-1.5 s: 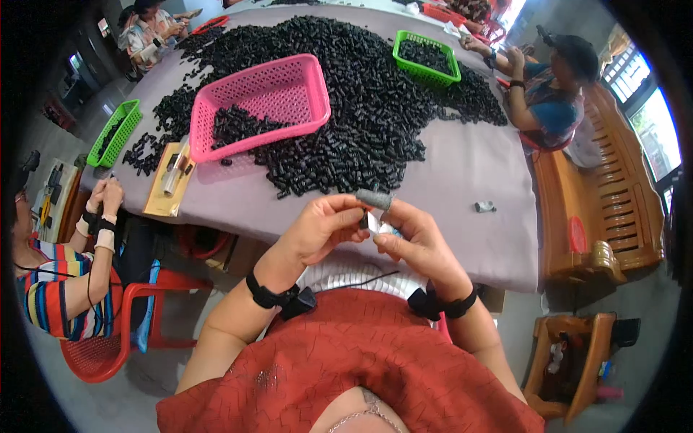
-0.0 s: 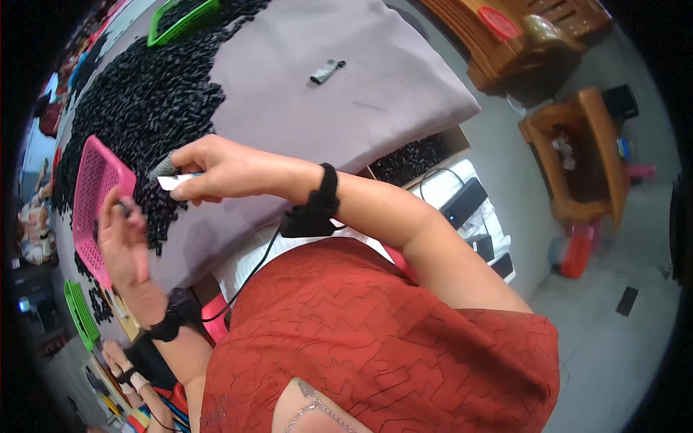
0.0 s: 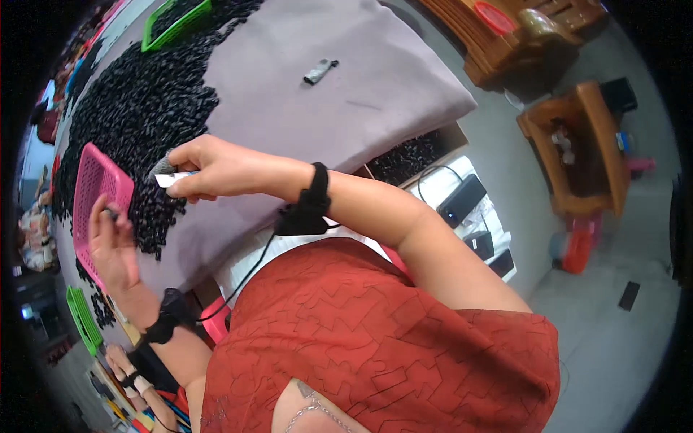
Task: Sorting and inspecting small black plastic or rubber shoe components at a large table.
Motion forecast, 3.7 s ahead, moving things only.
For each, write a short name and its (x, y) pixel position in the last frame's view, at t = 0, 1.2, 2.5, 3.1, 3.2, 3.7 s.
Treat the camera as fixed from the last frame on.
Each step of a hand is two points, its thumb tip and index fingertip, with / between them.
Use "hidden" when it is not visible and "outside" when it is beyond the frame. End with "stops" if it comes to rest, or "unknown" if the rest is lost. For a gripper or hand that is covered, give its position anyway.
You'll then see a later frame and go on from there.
small trimming blade: (169, 180) (192, 177) (159, 152) (182, 141) (180, 149) (181, 154)
small black plastic piece: hidden hidden (172, 159) (182, 147) (176, 152) (176, 152)
left hand: (108, 214)/(108, 195) (99, 204)/(97, 198) (158, 162)/(165, 149) (178, 154)/(184, 144) (173, 157)/(178, 149) (170, 158)/(180, 150)
right hand: (176, 195)/(176, 192) (195, 191)/(191, 185) (161, 159)/(154, 150) (179, 148)/(174, 141) (178, 155)/(173, 145) (179, 157)/(176, 152)

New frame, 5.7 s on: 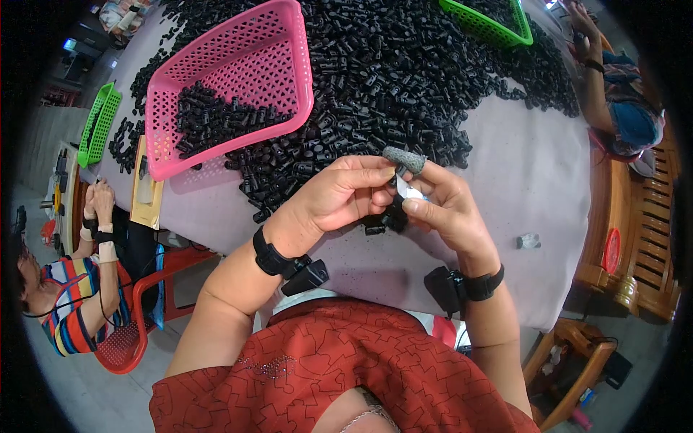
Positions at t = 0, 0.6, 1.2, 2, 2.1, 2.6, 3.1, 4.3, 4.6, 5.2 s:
small trimming blade: (407, 191) (405, 192) (410, 186) (429, 164) (429, 164) (428, 171) (431, 169) (416, 181) (406, 190) (403, 193)
small black plastic piece: (397, 173) (396, 170) (399, 178) (325, 126) (316, 119) (267, 91) stops
small black plastic piece: hidden hidden hidden hidden hidden hidden hidden (397, 155) (393, 169) (391, 172)
left hand: (384, 166)/(404, 173) (383, 166)/(399, 167) (390, 169)/(400, 169) (290, 104)/(296, 89) (256, 90)/(260, 75) (360, 150)/(358, 130) (368, 170)/(372, 152) (385, 150)/(399, 154) (383, 156)/(391, 163) (383, 154)/(394, 170)
right hand: (408, 202)/(393, 163) (403, 203)/(393, 160) (410, 195)/(395, 156) (423, 165)/(413, 142) (422, 165)/(413, 143) (417, 177)/(412, 144) (425, 173)/(416, 151) (410, 192)/(408, 147) (400, 202)/(397, 158) (399, 204)/(395, 166)

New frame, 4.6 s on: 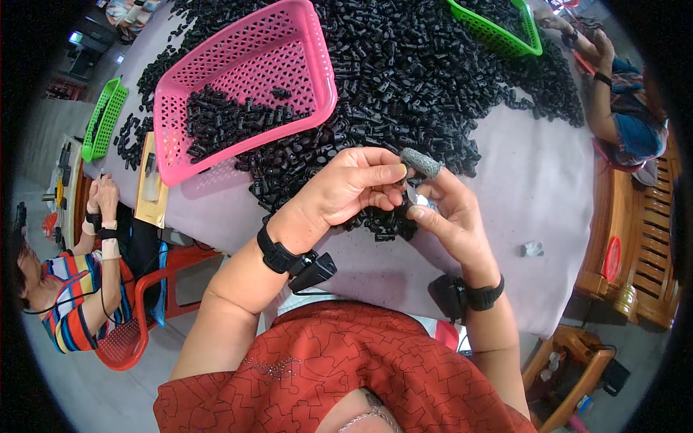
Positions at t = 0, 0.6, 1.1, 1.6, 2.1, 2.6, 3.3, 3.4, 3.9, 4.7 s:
small trimming blade: (417, 198) (415, 201) (415, 197) (414, 199) (419, 195) (419, 196) (452, 172) (452, 169) (436, 179) (418, 193)
small black plastic piece: hidden hidden hidden hidden hidden hidden hidden (398, 186) (409, 170) (406, 177)
left hand: (396, 164)/(403, 171) (396, 162)/(406, 177) (396, 161)/(405, 176) (397, 160)/(403, 176) (400, 162)/(404, 177) (401, 164)/(404, 177) (394, 173)/(401, 160) (396, 187)/(405, 177) (404, 164)/(413, 156) (404, 162)/(415, 152)
right hand: (412, 210)/(409, 166) (410, 212)/(407, 174) (412, 206)/(406, 175) (410, 209)/(405, 171) (412, 207)/(407, 172) (414, 208)/(409, 166) (445, 176)/(439, 152) (446, 175)/(440, 152) (433, 190)/(430, 152) (418, 205)/(411, 167)

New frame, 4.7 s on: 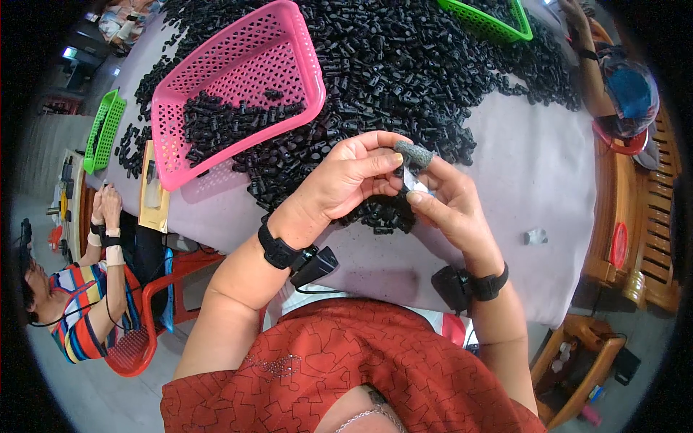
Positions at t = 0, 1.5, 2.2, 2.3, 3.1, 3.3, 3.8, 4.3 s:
small trimming blade: (413, 183) (417, 180) (430, 163) (429, 163) (431, 160) (432, 161) (430, 162) (428, 165)
small black plastic piece: (400, 168) (402, 168) (394, 155) (395, 156) (259, 76) hidden hidden hidden
small black plastic piece: hidden hidden hidden hidden hidden hidden (386, 167) (393, 148)
left hand: (397, 153)/(408, 143) (395, 156)/(413, 147) (384, 142)/(396, 140) (385, 142)/(396, 141) (249, 81)/(245, 74) (289, 87)/(283, 75) (381, 170)/(384, 160) (387, 142)/(396, 134)
right hand: (412, 195)/(405, 158) (413, 190)/(403, 160) (425, 172)/(418, 148) (424, 172)/(418, 148) (426, 169)/(417, 152) (427, 169)/(417, 154) (425, 169)/(417, 158) (422, 176)/(416, 150)

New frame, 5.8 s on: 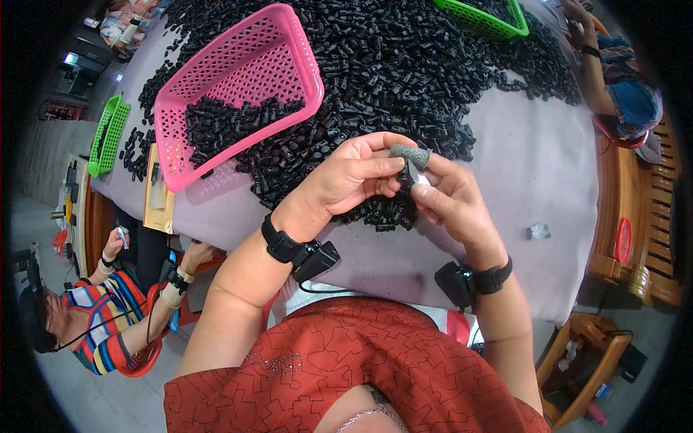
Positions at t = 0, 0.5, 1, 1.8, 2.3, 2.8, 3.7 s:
small trimming blade: (418, 178) (418, 178) (435, 162) (413, 181) (415, 175) (426, 166) (430, 163)
small black plastic piece: (403, 171) (401, 171) (396, 153) (398, 160) (400, 165) (400, 154) hidden
left hand: (398, 159)/(413, 145) (397, 159)/(415, 145) (385, 142)/(399, 137) (391, 149)/(404, 136) (394, 153)/(409, 141) (397, 157)/(407, 135) (308, 111)/(304, 99)
right hand: (414, 189)/(400, 156) (413, 188)/(399, 155) (427, 168)/(419, 144) (409, 190)/(401, 147) (412, 187)/(400, 150) (421, 174)/(409, 152) (424, 169)/(415, 153)

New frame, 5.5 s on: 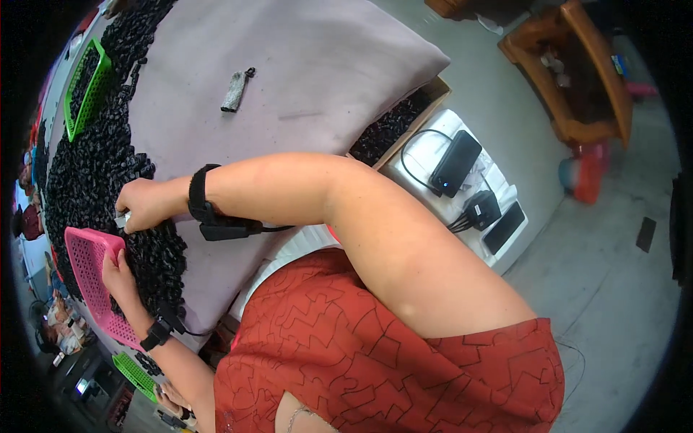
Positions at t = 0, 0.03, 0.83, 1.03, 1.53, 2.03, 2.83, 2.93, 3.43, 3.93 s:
small trimming blade: (122, 220) (123, 220) (133, 209) (134, 210) (139, 208) (129, 215) (130, 282) (133, 278) (143, 272) (145, 273)
small black plastic piece: hidden hidden hidden hidden hidden (168, 268) (128, 270) (132, 265) (144, 264) (145, 265)
left hand: (117, 252)/(114, 247) (118, 251)/(114, 247) (166, 261)/(158, 254) (164, 262)/(155, 255) (189, 269)/(178, 265) (171, 270)/(166, 265) (122, 277)/(119, 256) (126, 272)/(123, 250) (134, 273)/(135, 246) (138, 275)/(137, 248)
right hand: (129, 233)/(126, 222) (130, 233)/(127, 221) (136, 224)/(139, 219) (137, 222)/(141, 219) (145, 219)/(148, 216) (133, 227)/(125, 220) (131, 293)/(117, 269) (133, 290)/(122, 266) (141, 282)/(136, 264) (145, 282)/(137, 268)

